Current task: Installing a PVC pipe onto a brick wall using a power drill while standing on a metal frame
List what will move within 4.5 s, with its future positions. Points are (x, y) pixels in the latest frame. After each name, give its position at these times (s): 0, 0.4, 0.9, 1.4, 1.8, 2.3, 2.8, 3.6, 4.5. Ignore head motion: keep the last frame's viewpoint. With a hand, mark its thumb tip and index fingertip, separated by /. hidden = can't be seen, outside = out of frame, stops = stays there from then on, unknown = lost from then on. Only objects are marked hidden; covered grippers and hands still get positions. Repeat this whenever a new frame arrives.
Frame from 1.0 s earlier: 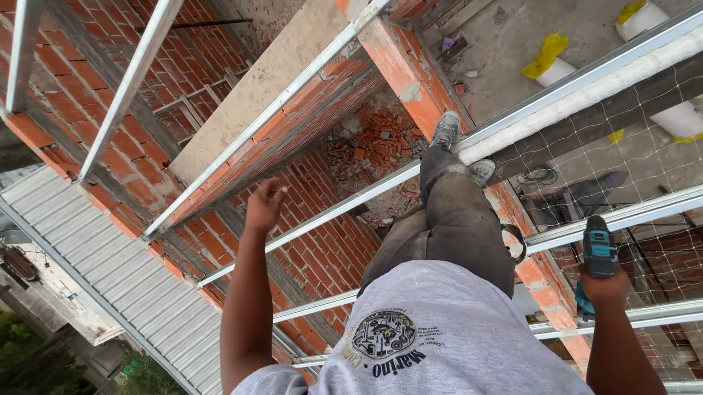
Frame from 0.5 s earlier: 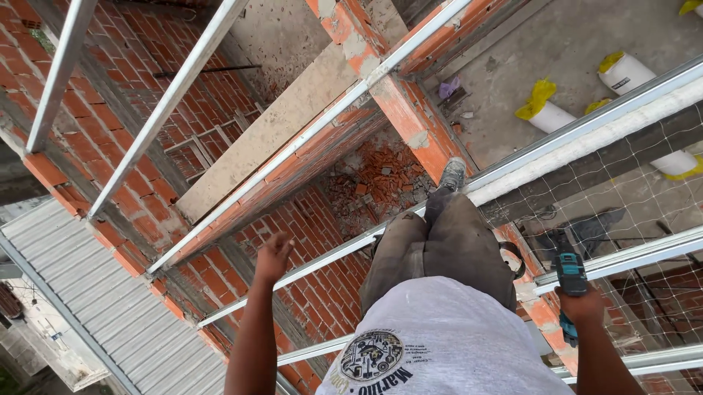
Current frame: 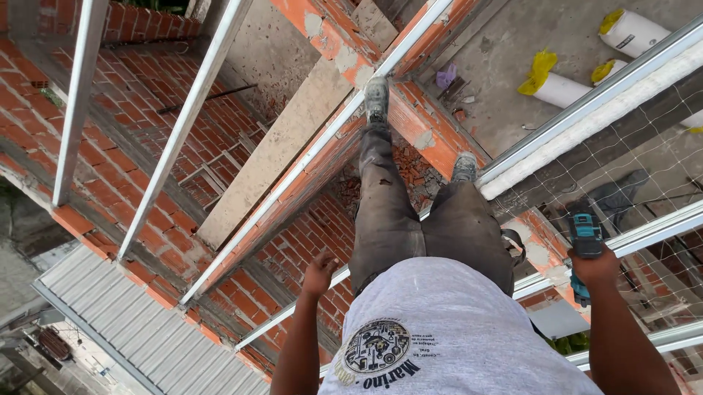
teal and black cordless drill: (585, 241) (524, 258) (473, 227) (448, 225) (430, 242) (390, 235) (408, 223) (490, 210) (470, 211)
left hand: (337, 259)/(335, 258) (259, 68)/(261, 72) (300, 14)/(299, 10) (336, 199)/(326, 189) (338, 203)/(329, 201) outside outside (413, 126)/(407, 123) (528, 167)/(543, 161)
right hand: (568, 250)/(584, 246) (509, 266)/(529, 261) (459, 238)/(480, 227) (441, 239)/(451, 221) (426, 254)/(433, 244) (379, 247)/(397, 237) (392, 230)/(408, 229) (486, 199)/(486, 197) (469, 201)/(471, 202)

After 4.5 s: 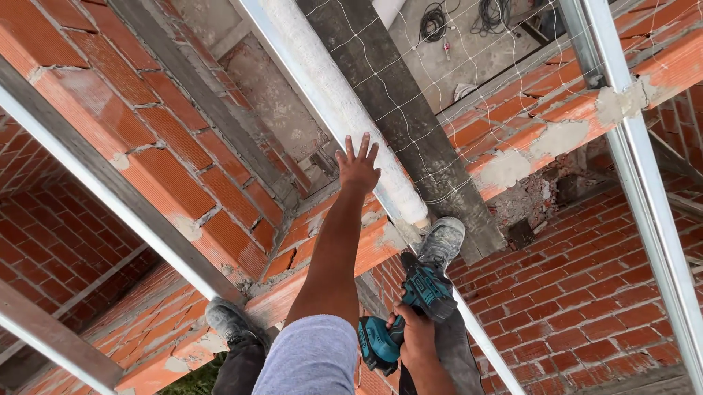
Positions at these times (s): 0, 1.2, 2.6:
teal and black cordless drill: (417, 302) (425, 291) (435, 292)
left hand: (379, 169)/(375, 143) (386, 154)/(377, 133) (370, 141)/(331, 120)
right hand: (396, 303)/(401, 295) (400, 292)/(399, 292) (410, 294)/(415, 288)

